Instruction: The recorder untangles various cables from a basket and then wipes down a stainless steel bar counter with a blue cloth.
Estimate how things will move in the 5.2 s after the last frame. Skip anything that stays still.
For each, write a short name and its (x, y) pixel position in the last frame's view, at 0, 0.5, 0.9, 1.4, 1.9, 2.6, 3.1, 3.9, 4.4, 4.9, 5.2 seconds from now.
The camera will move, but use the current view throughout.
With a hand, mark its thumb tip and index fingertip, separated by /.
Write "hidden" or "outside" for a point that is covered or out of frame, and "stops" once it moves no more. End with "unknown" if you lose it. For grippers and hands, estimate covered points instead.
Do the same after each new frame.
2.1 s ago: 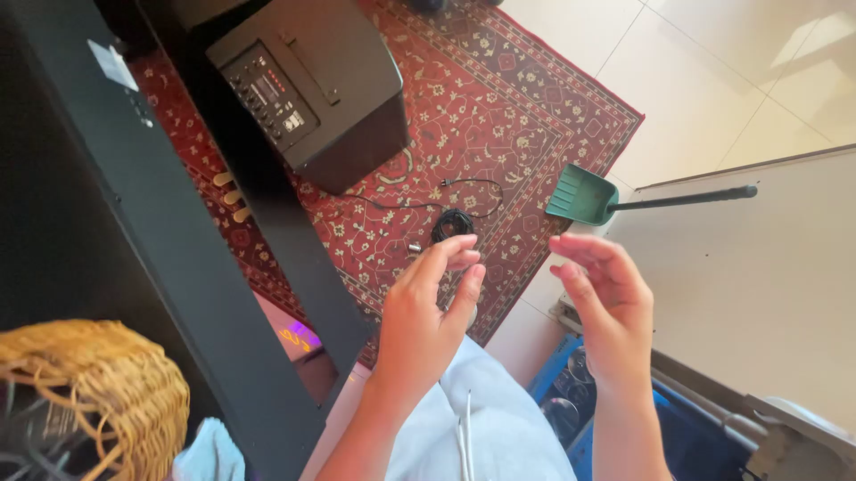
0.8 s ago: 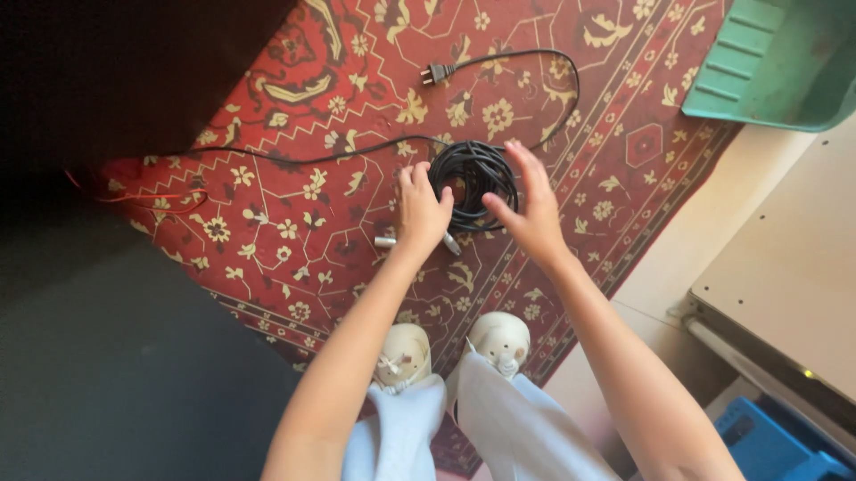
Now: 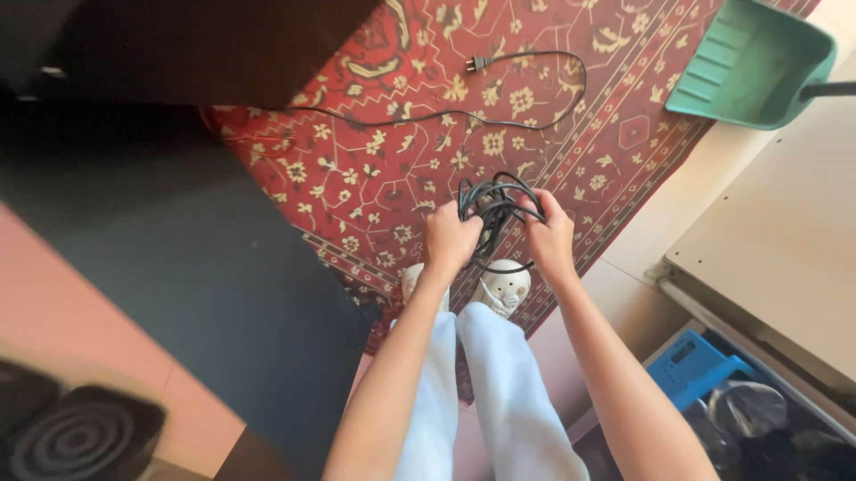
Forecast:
black microphone cable: (496, 214) (549, 372) hidden hidden hidden hidden hidden hidden outside hidden hidden
left hand: (473, 215)/(468, 211) (466, 427)/(480, 386) unknown
right hand: (524, 199)/(521, 195) (624, 412)/(631, 343) unknown

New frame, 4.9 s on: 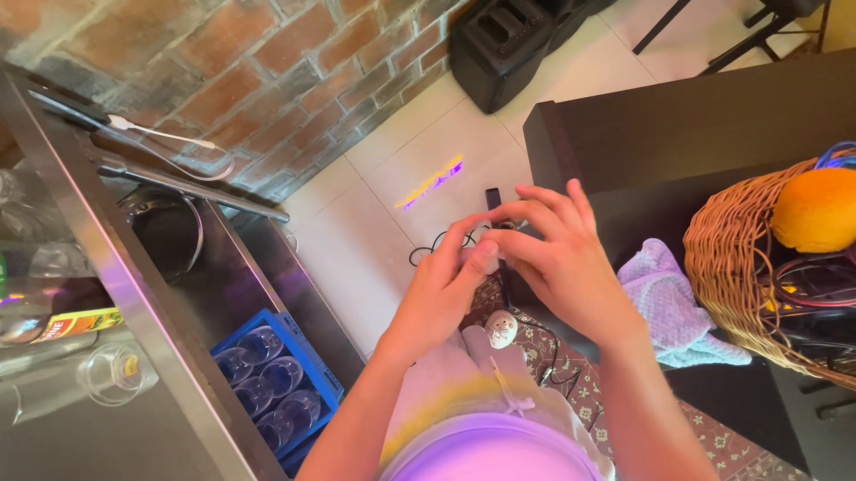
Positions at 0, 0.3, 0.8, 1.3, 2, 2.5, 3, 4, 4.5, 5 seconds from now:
black microphone cable: (471, 240) (481, 245) (478, 251) (464, 254) (555, 254) (509, 218) (459, 215) (435, 234) (455, 209) (487, 187)
light blue cloth: (671, 307) (671, 307) (671, 307) (671, 307) (591, 295) (538, 310) (505, 292) (549, 309) (523, 288) (547, 286)
left hand: (489, 244)/(492, 221) (472, 243)/(472, 264) (466, 239)/(516, 238) (454, 224)/(488, 212) (562, 271)/(570, 266) (526, 255)/(542, 253) (470, 219)/(502, 236) (360, 168)/(416, 146) (488, 229)/(533, 208) (510, 251)/(553, 205)
right hand: (503, 256)/(488, 242) (506, 250)/(504, 212) (487, 300)/(466, 312) (467, 312)/(462, 304) (618, 306)/(620, 258) (525, 297)/(515, 274) (492, 280)/(487, 257) (537, 304)/(536, 286) (511, 277)/(511, 252) (538, 275)/(538, 251)

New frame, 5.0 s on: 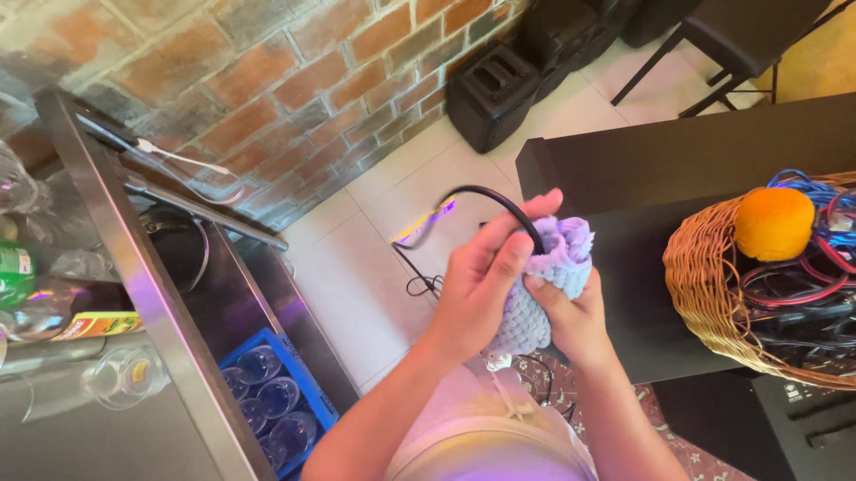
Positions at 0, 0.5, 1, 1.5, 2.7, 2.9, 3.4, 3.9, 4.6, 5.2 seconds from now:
black microphone cable: (488, 195) (472, 209) (504, 204) (500, 198) (490, 191) (472, 191) (513, 201) (515, 199) (479, 242) (470, 232)
light blue cloth: (542, 283) (534, 295) (543, 277) (547, 260) (521, 263) (526, 273) (543, 272) (569, 271) (542, 295) (552, 298)
left hand: (512, 235)/(544, 203) (426, 164)/(451, 150) (509, 221)/(526, 214) (498, 203)/(524, 188) (492, 205)/(514, 187) (441, 169)/(465, 150) (512, 211)/(527, 190) (537, 240)/(547, 195) (454, 200)/(486, 203) (449, 203)/(464, 192)
right hand: (533, 278)/(532, 258) (519, 294)/(519, 280) (512, 272)/(514, 256) (514, 253)/(517, 234) (506, 248)/(506, 234) (501, 266)/(502, 249) (510, 279)/(511, 265) (517, 271)/(517, 248) (497, 295)/(498, 280) (508, 296)/(507, 282)

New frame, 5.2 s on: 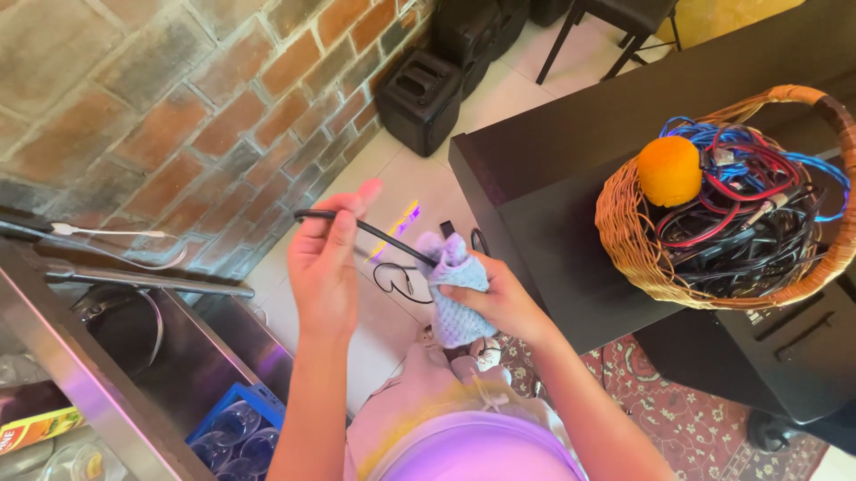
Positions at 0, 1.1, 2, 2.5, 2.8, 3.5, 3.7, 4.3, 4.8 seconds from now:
black microphone cable: (388, 239) (385, 219) (405, 225) (393, 245) (385, 262) (408, 239) (371, 262) (437, 229) (419, 244)
light blue cloth: (457, 289) (443, 279) (466, 297) (438, 311) (441, 276) (437, 321) (428, 322) (461, 288) (478, 270)
left hand: (352, 217)/(367, 202) (395, 220)/(409, 214) (373, 210)/(367, 198) (361, 197)/(384, 164) (264, 213)/(316, 156) (371, 186)/(390, 142) (269, 166)/(293, 109) (425, 221)/(434, 191) (442, 236)/(407, 202)
right hand: (443, 291)/(441, 278) (435, 285)/(427, 251) (434, 306)/(429, 262) (421, 312)/(405, 278) (432, 247)/(429, 242) (422, 309)/(415, 284) (413, 319)/(404, 299) (436, 291)/(433, 271) (469, 255)/(464, 243)

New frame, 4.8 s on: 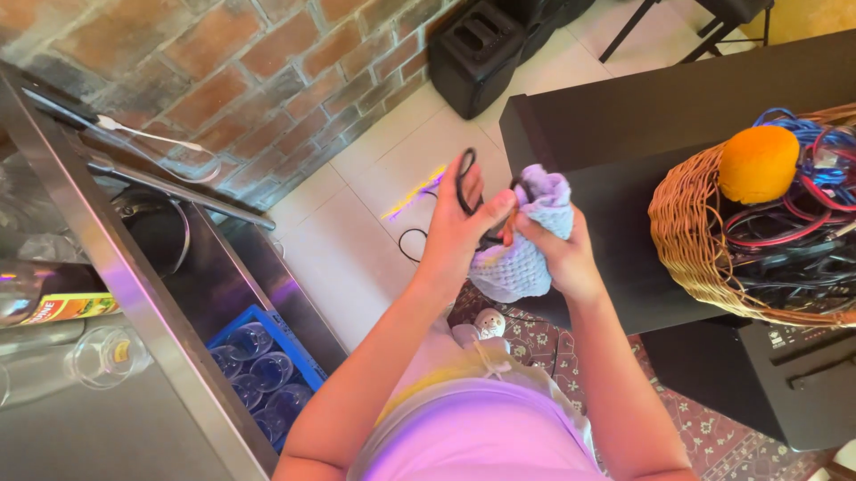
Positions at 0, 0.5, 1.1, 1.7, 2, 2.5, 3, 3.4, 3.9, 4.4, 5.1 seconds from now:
black microphone cable: (471, 200) (482, 200) (466, 222) (472, 190) (485, 216) (470, 198) (482, 204) (483, 176) (485, 174) (476, 191) (488, 209)
light blue cloth: (527, 238) (520, 262) (522, 253) (526, 247) (513, 266) (509, 258) (512, 263) (512, 262) (523, 262) (517, 264) (517, 258)
left hand: (500, 195)/(465, 156) (498, 191)/(532, 196) (503, 233)/(521, 177) (453, 206)/(495, 189) (464, 191)/(506, 190) (495, 201)/(530, 199) (486, 200)/(521, 192) (506, 206)/(530, 190) (502, 207)/(525, 207) (495, 205)/(522, 201) (485, 200)/(518, 197)
right hand: (521, 221)/(518, 208) (496, 258)/(494, 239) (512, 238)/(503, 228) (513, 227)/(508, 232) (490, 262)/(489, 259) (486, 255)/(489, 246) (493, 262)/(493, 258) (492, 261)/(489, 247) (502, 258)/(501, 247) (494, 265)/(491, 253) (495, 259)/(493, 250)

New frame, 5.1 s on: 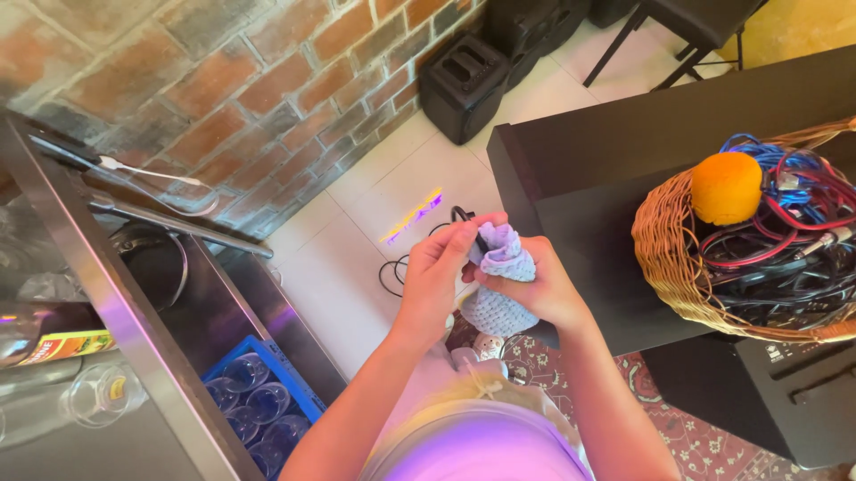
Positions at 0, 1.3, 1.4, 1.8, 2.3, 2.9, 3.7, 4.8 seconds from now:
black microphone cable: (471, 234) (458, 238) (450, 234) (481, 232) (479, 218) (443, 189) (454, 246) (442, 201)
light blue cloth: (502, 279) (518, 293) (523, 292) (520, 284) (530, 277) (509, 286) (497, 297) (493, 267)
left hand: (467, 226)/(499, 222) (467, 237)/(484, 228) (417, 209)/(433, 197) (486, 233)/(509, 229) (461, 216)/(490, 199) (388, 185)/(417, 172) (471, 253)/(496, 237) (423, 205)/(447, 197)
right hand: (480, 281)/(478, 272) (493, 292)/(490, 286) (499, 293)/(494, 285) (495, 282)/(490, 273) (511, 276)/(506, 270) (484, 286)/(479, 273) (478, 297)/(478, 285) (471, 265)/(467, 254)

